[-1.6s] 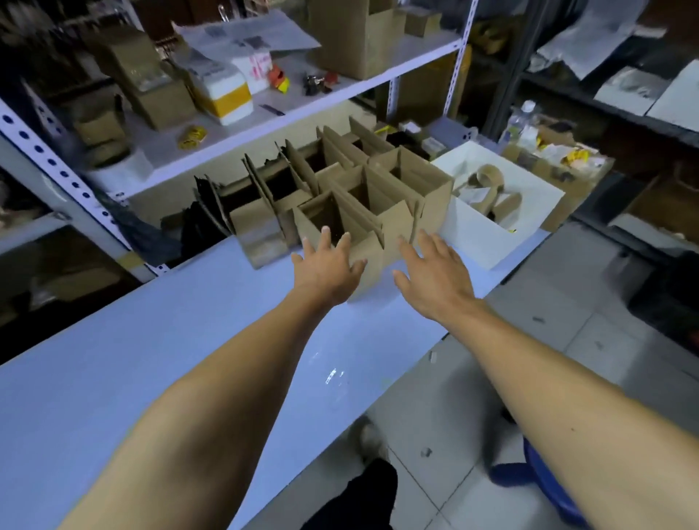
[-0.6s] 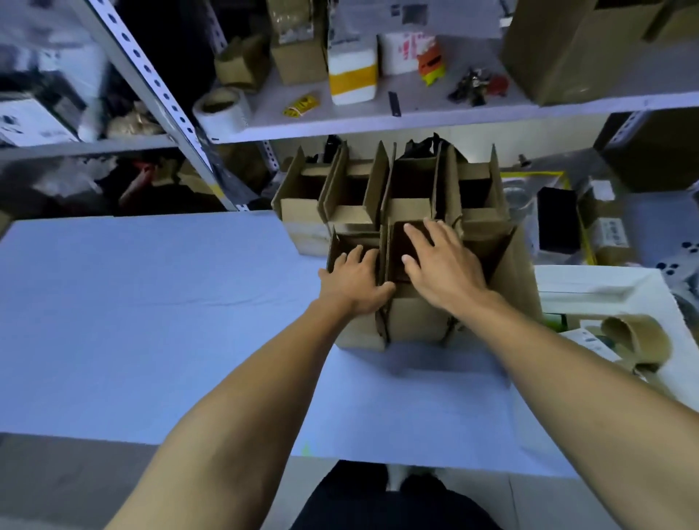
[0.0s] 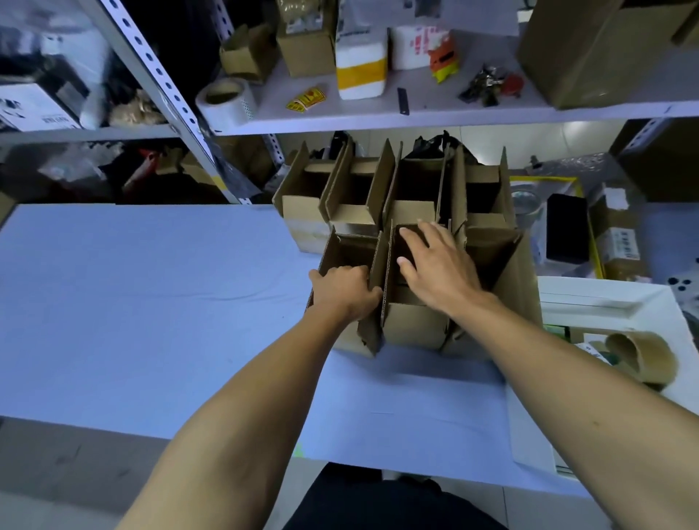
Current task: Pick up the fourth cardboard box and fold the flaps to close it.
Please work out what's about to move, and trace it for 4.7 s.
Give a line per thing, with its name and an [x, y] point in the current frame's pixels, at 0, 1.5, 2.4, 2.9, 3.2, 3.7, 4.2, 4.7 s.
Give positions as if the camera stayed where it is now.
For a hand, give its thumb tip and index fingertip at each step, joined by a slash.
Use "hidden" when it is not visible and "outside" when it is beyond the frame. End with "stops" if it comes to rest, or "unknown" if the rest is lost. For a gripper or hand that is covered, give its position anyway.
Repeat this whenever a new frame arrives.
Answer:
small brown cardboard box: [349, 295] [14, 384] outside outside outside outside outside outside
left hand: [377, 281]/[365, 287] outside outside outside outside outside outside outside
right hand: [401, 256]/[405, 225] outside outside outside outside outside outside outside

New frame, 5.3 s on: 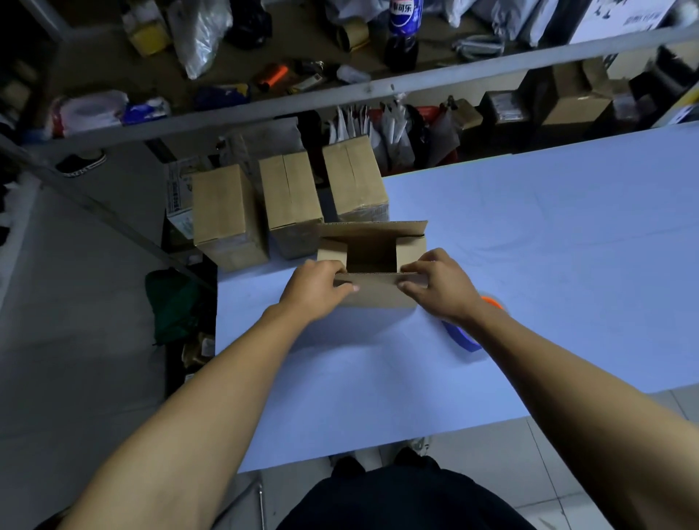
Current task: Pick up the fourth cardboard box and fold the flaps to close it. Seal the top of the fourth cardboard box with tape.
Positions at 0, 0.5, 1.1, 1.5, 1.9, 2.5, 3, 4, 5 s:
small brown cardboard box: [371, 268] [370, 266] [370, 262] [371, 261] [368, 265] [371, 276] [386, 284] [385, 325] [401, 337]
orange and blue tape dispenser: [472, 325] [472, 325] [472, 325] [472, 325] [472, 325] [472, 325] [470, 306] [420, 288] [397, 294]
left hand: [355, 284]/[342, 279] [348, 263]/[330, 240] [350, 262]/[358, 224] [373, 283]/[363, 241] [362, 300]/[353, 264] [386, 305]/[377, 244] [404, 314]/[389, 254] [396, 354]/[398, 290] [363, 353]/[359, 280]
right hand: [400, 282]/[398, 272] [399, 261]/[406, 261] [398, 258]/[409, 231] [394, 278]/[408, 256] [409, 297]/[408, 258] [433, 301]/[445, 267] [461, 326]/[464, 292] [409, 295]/[424, 271] [383, 299]/[395, 281]

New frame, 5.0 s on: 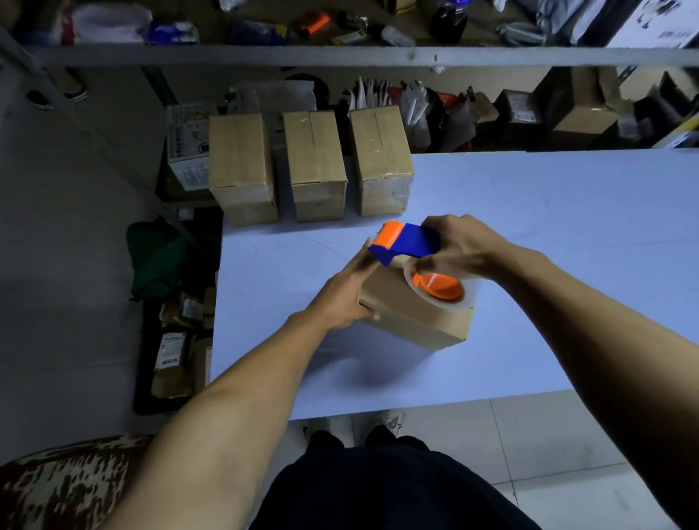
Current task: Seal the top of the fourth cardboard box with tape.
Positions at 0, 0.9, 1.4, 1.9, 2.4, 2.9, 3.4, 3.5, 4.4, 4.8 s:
small brown cardboard box: [417, 306] [416, 304] [414, 297] [415, 296] [415, 298] [416, 298] [417, 300] [417, 299] [429, 301] [431, 302]
orange and blue tape dispenser: [422, 262] [384, 265] [377, 258] [382, 260] [385, 259] [385, 258] [376, 264] [373, 265] [413, 258] [419, 257]
left hand: [376, 318]/[383, 245] [370, 267]/[356, 260] [346, 275]/[355, 272] [358, 267]/[367, 273] [355, 275]/[365, 274] [355, 274]/[364, 277] [336, 278]/[345, 281] [335, 282]/[345, 281] [353, 287]/[361, 295] [368, 294]/[356, 303]
right hand: [413, 263]/[425, 247] [380, 259]/[388, 248] [376, 265]/[384, 246] [375, 268]/[378, 244] [376, 269]/[378, 244] [378, 269]/[380, 245] [372, 275]/[368, 245] [373, 276]/[368, 247] [405, 275]/[396, 245] [404, 277]/[395, 245]

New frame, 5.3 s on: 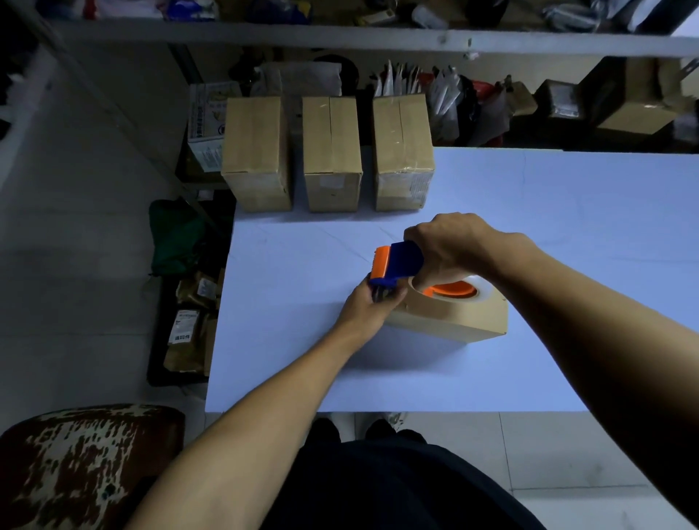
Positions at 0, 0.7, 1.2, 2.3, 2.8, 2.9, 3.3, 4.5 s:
small brown cardboard box: [446, 308] [441, 300] [430, 299] [424, 293] [430, 295] [426, 293] [411, 284] [419, 289]
orange and blue tape dispenser: [428, 272] [496, 286] [490, 293] [546, 328] [551, 334] [545, 331] [522, 321] [545, 350]
left hand: [406, 285]/[400, 281] [401, 274]/[397, 259] [390, 273]/[395, 254] [388, 241]/[380, 265] [442, 267]/[446, 248] [461, 283]/[465, 263] [422, 289]/[446, 248] [479, 296]/[446, 256]
right hand: [407, 280]/[407, 247] [471, 289]/[486, 264] [461, 290]/[482, 270] [523, 324]/[501, 271] [521, 328]/[506, 276] [516, 325]/[503, 273] [497, 318]/[491, 266] [510, 356]/[510, 303]

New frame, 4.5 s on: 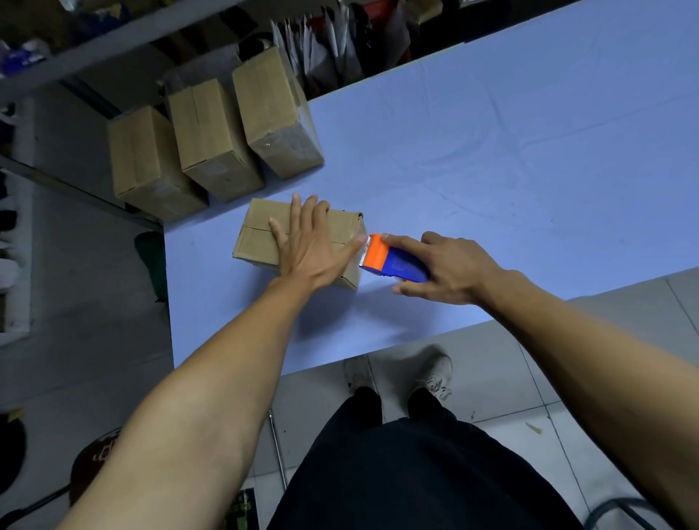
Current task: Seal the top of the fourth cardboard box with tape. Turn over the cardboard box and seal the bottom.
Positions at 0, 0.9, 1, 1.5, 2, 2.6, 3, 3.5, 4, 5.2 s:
small brown cardboard box: [301, 243] [301, 242] [300, 241] [296, 240] [296, 240] [291, 246] [291, 247] [285, 267] [285, 266] [301, 279]
orange and blue tape dispenser: [411, 264] [410, 269] [405, 265] [393, 260] [391, 266] [407, 242] [399, 253] [401, 252] [401, 252] [390, 253]
left hand: [360, 231]/[325, 203] [358, 239]/[332, 202] [357, 238]/[333, 204] [359, 239]/[332, 205] [357, 240]/[334, 206] [345, 228]/[319, 196] [326, 226]/[311, 198] [276, 239]/[233, 228] [267, 251]/[263, 247] [302, 245]/[273, 216]
right hand: [395, 279]/[386, 228] [391, 274]/[381, 234] [383, 270]/[373, 231] [368, 258]/[367, 244] [369, 271]/[370, 256] [401, 268]/[377, 228] [390, 246]/[389, 228] [317, 228]/[335, 216] [326, 220]/[323, 218] [380, 250]/[402, 238]

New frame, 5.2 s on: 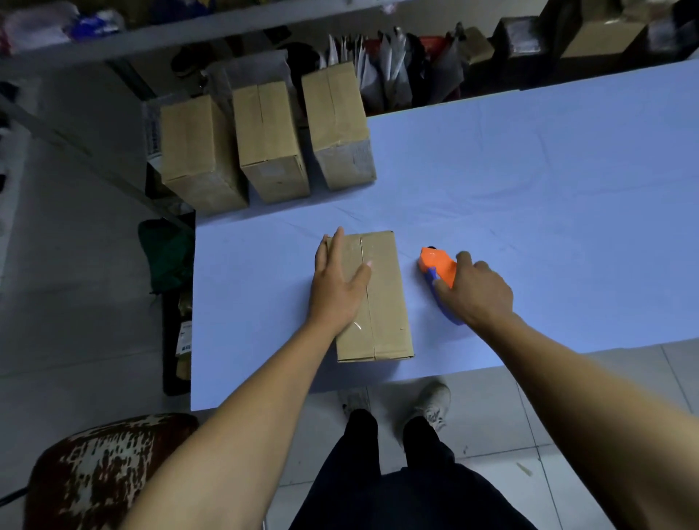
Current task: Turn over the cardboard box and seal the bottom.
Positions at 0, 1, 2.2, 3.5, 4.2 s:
small brown cardboard box: [367, 297] [390, 309] stops
orange and blue tape dispenser: [452, 282] [459, 250] [433, 217] [453, 246] [444, 245]
left hand: [366, 262]/[337, 228] [386, 274]/[356, 240] [383, 187]/[383, 196] [330, 242]/[334, 245] [326, 254]/[334, 254]
right hand: [440, 278]/[460, 267] [440, 266]/[469, 232] [427, 232]/[439, 171] [452, 250]/[437, 198] [442, 252]/[424, 201]

